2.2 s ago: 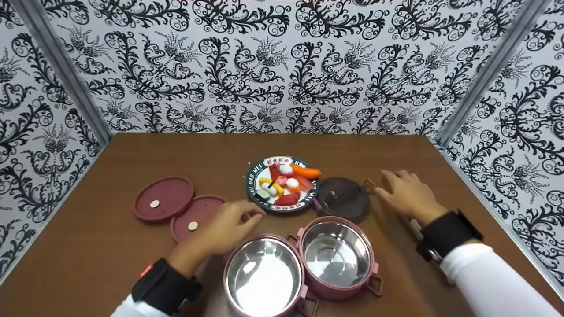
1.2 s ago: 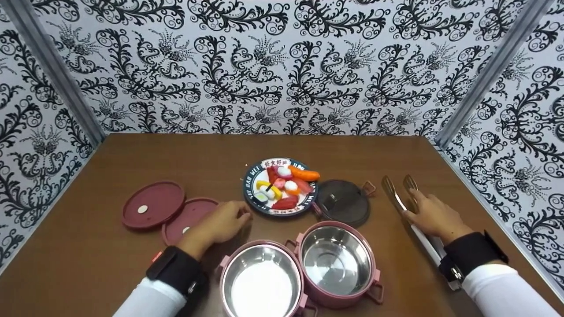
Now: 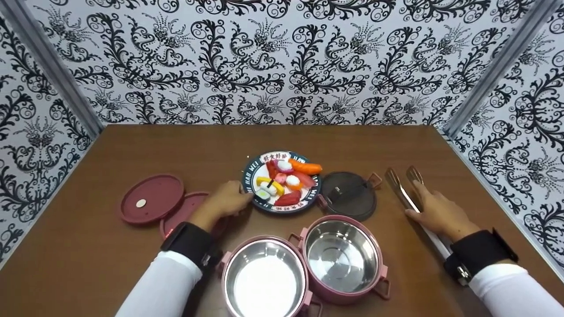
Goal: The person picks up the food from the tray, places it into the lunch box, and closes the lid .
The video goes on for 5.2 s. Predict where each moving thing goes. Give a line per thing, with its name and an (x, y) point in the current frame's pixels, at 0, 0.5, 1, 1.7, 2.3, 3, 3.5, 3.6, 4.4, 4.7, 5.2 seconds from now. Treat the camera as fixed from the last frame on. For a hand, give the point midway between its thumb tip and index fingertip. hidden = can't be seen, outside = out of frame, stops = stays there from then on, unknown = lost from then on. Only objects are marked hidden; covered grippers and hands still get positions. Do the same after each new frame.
round plate with dark lettered rim: (281, 182) (280, 197) stops
metal tongs: (420, 217) (420, 217) (419, 216) (397, 185) (356, 192) (356, 194) (359, 194) (360, 194) (346, 269) (344, 276) (334, 278)
orange toy sausage: (307, 167) (308, 182) (308, 186) (307, 184) (307, 184) (307, 183) (307, 181) (307, 180) (263, 266) (261, 282) (257, 289)
purple and white toy sushi: (285, 166) (285, 178) stops
yellow egg toy sushi: (270, 185) (268, 200) stops
orange and white shrimp sushi: (293, 182) (293, 197) stops
pink toy salmon slice: (304, 179) (304, 194) stops
red-brown toy bacon piece: (272, 168) (271, 181) stops
left hand: (250, 202) (246, 214) stops
right hand: (410, 197) (410, 198) (417, 200) (386, 181) (345, 191) (342, 193) (345, 193) (346, 192) (320, 270) (312, 285) (302, 289)

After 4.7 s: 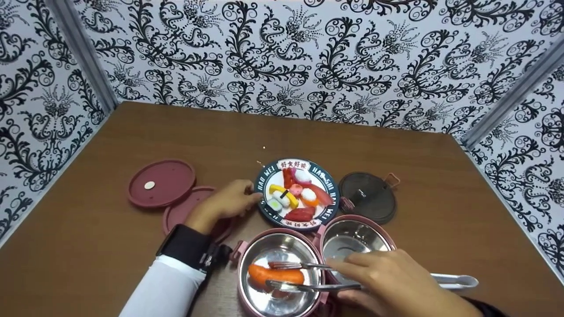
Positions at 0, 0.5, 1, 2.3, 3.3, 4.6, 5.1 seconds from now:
metal tongs: (370, 278) (360, 279) (364, 283) (373, 184) (365, 193) (368, 255) (358, 269)
orange toy sausage: (276, 276) (269, 282) (270, 291) stops
purple and white toy sushi: (301, 176) (301, 176) (301, 176) (301, 176) (303, 175) (270, 242) (264, 266)
right hand: (332, 284) (321, 287) (327, 292) (348, 180) (341, 189) (349, 253) (332, 272)

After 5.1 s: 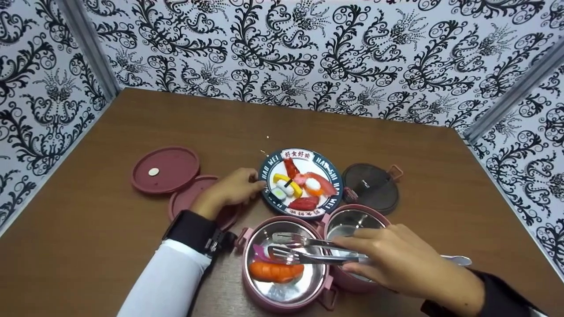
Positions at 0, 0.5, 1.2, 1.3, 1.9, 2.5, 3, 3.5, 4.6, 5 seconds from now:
metal tongs: (363, 256) (360, 257) (360, 258) (361, 256) (366, 244) (357, 205) (353, 203) (354, 202) (376, 243) (374, 246)
yellow egg toy sushi: (287, 185) (287, 185) (287, 185) (287, 185) (287, 185) (287, 185) (287, 185) (287, 181) (281, 214) (279, 236)
right hand: (336, 259) (335, 261) (330, 263) (333, 262) (340, 241) (338, 198) (330, 199) (331, 198) (354, 239) (345, 249)

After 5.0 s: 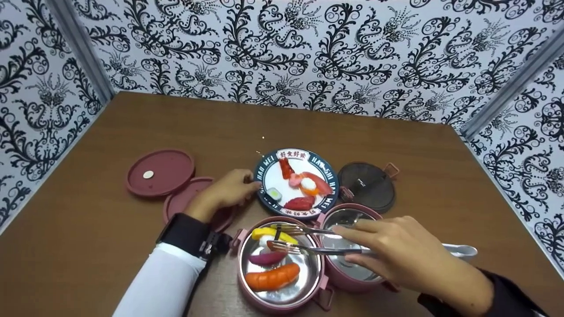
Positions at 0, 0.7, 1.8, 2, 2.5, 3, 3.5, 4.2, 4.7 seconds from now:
metal tongs: (368, 245) (365, 236) (363, 245) (361, 243) (367, 210) (374, 205) (372, 203) (378, 205) (389, 210)
yellow egg toy sushi: (274, 237) (275, 238) (273, 248) stops
right hand: (339, 248) (333, 241) (332, 246) (330, 248) (343, 206) (353, 200) (352, 198) (357, 200) (365, 200)

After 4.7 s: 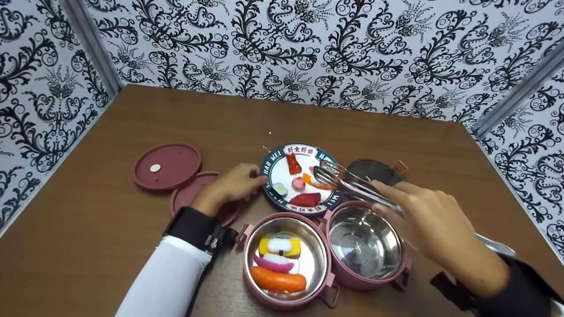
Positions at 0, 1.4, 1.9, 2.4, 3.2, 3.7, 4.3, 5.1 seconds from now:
metal tongs: (398, 209) (394, 275) (398, 216) (396, 201) (391, 201) (394, 204) (426, 238) (446, 263)
orange and white shrimp sushi: (321, 180) (301, 262) stops
pink toy salmon slice: (326, 175) (326, 175) (326, 175) (326, 175) (323, 178) (321, 176) (328, 195) (359, 223)
right hand: (375, 198) (364, 268) (373, 207) (373, 192) (370, 192) (373, 194) (404, 229) (429, 259)

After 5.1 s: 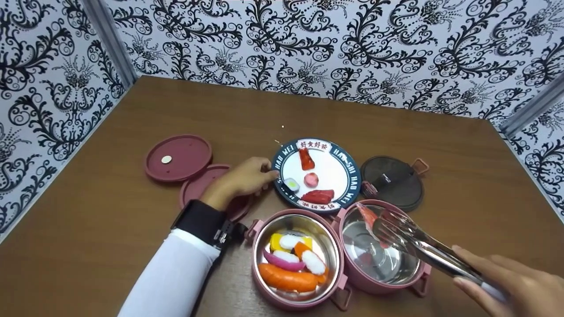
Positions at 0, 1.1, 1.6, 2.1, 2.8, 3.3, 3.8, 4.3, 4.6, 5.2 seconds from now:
metal tongs: (471, 271) (470, 273) (468, 262) (405, 204) (369, 181) (367, 181) (365, 181) (376, 183) (386, 189) (430, 218)
pink toy salmon slice: (375, 224) (373, 229) (371, 237) stops
red-brown toy bacon piece: (306, 158) (306, 158) (306, 158) (306, 158) (306, 158) (306, 158) (305, 158) (309, 158) (313, 162) (334, 172)
right hand: (452, 266) (445, 270) (441, 248) (385, 192) (351, 177) (348, 181) (345, 180) (353, 174) (362, 180) (406, 205)

